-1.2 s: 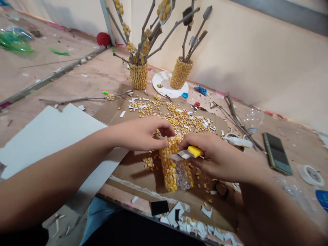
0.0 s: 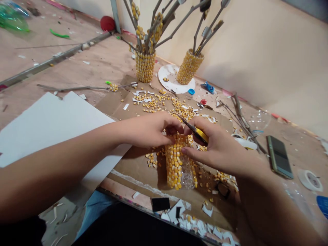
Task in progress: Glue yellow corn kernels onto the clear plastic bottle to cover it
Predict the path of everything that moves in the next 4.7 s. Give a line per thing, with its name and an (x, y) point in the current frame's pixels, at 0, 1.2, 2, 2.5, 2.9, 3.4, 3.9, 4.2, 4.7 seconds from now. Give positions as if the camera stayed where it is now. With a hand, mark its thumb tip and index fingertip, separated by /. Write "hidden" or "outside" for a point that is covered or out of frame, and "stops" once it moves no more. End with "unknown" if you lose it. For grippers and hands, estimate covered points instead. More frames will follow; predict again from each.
yellow utility knife: (199, 134) (192, 122) (192, 118) (198, 121) (196, 129) (206, 116) (200, 126) (198, 127) (218, 119)
left hand: (171, 143)/(188, 143) (165, 108)/(157, 115) (168, 124)/(169, 126) (184, 118)/(183, 121) (192, 120)/(188, 121) (188, 116)/(183, 117) (187, 121)/(182, 119) (188, 122)/(182, 122) (188, 125)/(183, 122)
right hand: (183, 146)/(188, 140) (189, 125)/(185, 129) (187, 120)/(185, 123) (188, 120)/(183, 118) (191, 124)/(182, 117) (188, 114)/(199, 124) (185, 125)/(196, 131) (183, 127)/(194, 134) (201, 111)/(204, 122)

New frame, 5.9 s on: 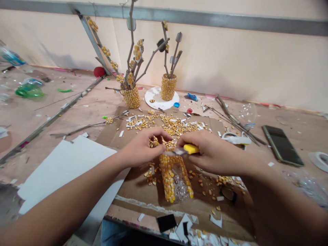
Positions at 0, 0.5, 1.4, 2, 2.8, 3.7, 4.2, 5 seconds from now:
yellow utility knife: (188, 149) (183, 161) (183, 150) (189, 120) (187, 125) stops
left hand: (167, 147)/(172, 143) (169, 156)/(175, 150) (170, 157)/(175, 151) (156, 133)/(159, 133) (154, 139)/(154, 142) (137, 128)/(141, 128) (140, 132)/(144, 134) (151, 132)/(151, 137)
right hand: (184, 154)/(179, 156) (189, 166)/(182, 169) (178, 160)/(177, 153) (181, 124)/(187, 131) (177, 126)/(189, 134) (178, 129)/(188, 134) (184, 129)/(183, 129) (180, 129)/(182, 129)

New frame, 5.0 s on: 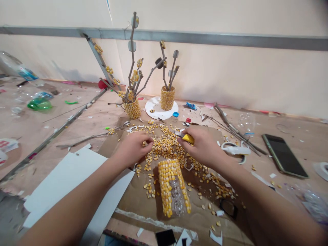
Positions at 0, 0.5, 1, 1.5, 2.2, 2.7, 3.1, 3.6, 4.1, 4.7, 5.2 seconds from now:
yellow utility knife: (187, 137) (179, 156) (177, 156) (193, 137) (185, 178) (193, 164) (188, 172) (185, 163) (194, 143) (183, 147) (182, 147)
left hand: (152, 144)/(152, 147) (163, 148)/(158, 150) (167, 152)/(163, 154) (165, 154)/(161, 157) (174, 161)/(171, 163) (170, 167)/(173, 159) (166, 175)/(174, 163) (164, 173)/(174, 162) (165, 170)/(173, 161) (157, 153)/(162, 154) (157, 154)/(161, 154)
right hand: (179, 140)/(181, 141) (167, 160)/(179, 159) (165, 160)/(177, 159) (180, 139)/(188, 145) (183, 166)/(170, 163) (187, 169)/(189, 175) (186, 179)/(187, 183) (180, 175)/(181, 172) (186, 146)/(189, 150) (184, 151)/(182, 153) (183, 151)/(185, 154)

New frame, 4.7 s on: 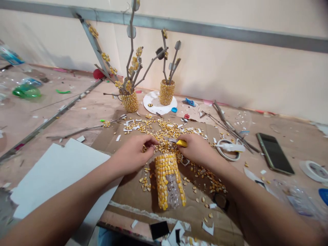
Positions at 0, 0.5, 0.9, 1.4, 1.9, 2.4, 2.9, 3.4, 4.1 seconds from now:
yellow utility knife: (180, 143) (179, 143) (182, 141) (182, 148) (179, 150) (177, 152) (178, 153) (185, 158) (188, 154)
left hand: (154, 148)/(158, 149) (154, 148)/(158, 149) (166, 150)/(164, 151) (165, 153)/(166, 155) (165, 148)/(162, 151) (169, 150)/(163, 150) (168, 152)/(161, 153) (170, 152)/(164, 154) (167, 155)/(166, 151)
right hand: (181, 147)/(179, 149) (180, 147)/(181, 149) (169, 146)/(170, 150) (169, 150)/(169, 156) (170, 151)/(172, 154) (166, 154)/(181, 159) (166, 153)/(180, 158) (175, 156)/(168, 152) (182, 162)/(182, 166)

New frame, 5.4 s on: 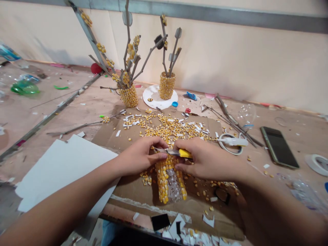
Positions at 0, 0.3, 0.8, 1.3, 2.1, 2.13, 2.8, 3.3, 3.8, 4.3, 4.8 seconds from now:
yellow utility knife: (182, 153) (182, 153) (181, 153) (183, 149) (190, 131) (190, 132) (185, 136) (184, 139) (184, 142) (180, 148) (197, 123)
left hand: (169, 156)/(169, 152) (169, 156)/(169, 152) (169, 155)/(169, 152) (169, 155)/(170, 152) (161, 139)/(158, 143) (161, 138)/(157, 142) (159, 135)/(154, 143) (167, 148)/(170, 146) (160, 141)/(161, 142) (162, 147)/(162, 147) (163, 149)/(159, 148)
right hand: (177, 166)/(179, 162) (178, 165)/(178, 162) (179, 164)/(178, 161) (178, 159)/(177, 157) (186, 137)/(187, 139) (186, 138)/(187, 140) (187, 142)/(188, 143) (173, 147)/(174, 149) (171, 145)/(183, 149) (166, 151)/(182, 153) (184, 123)/(196, 136)

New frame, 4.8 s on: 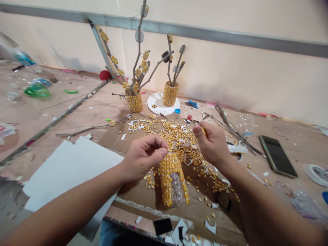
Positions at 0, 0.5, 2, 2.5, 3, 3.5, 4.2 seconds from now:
yellow utility knife: (201, 129) (190, 156) (183, 161) (185, 160) (184, 158) (195, 144) (217, 160)
left hand: (170, 151)/(166, 151) (173, 152)/(172, 153) (168, 164)/(175, 153) (168, 164)/(176, 152) (168, 164)/(176, 153) (167, 160)/(173, 151) (151, 144)/(155, 146)
right hand: (189, 129)/(199, 141) (181, 156)/(173, 153) (175, 172)/(175, 165) (177, 167)/(177, 162) (176, 167)/(176, 160) (184, 148)/(186, 145) (207, 160)/(208, 159)

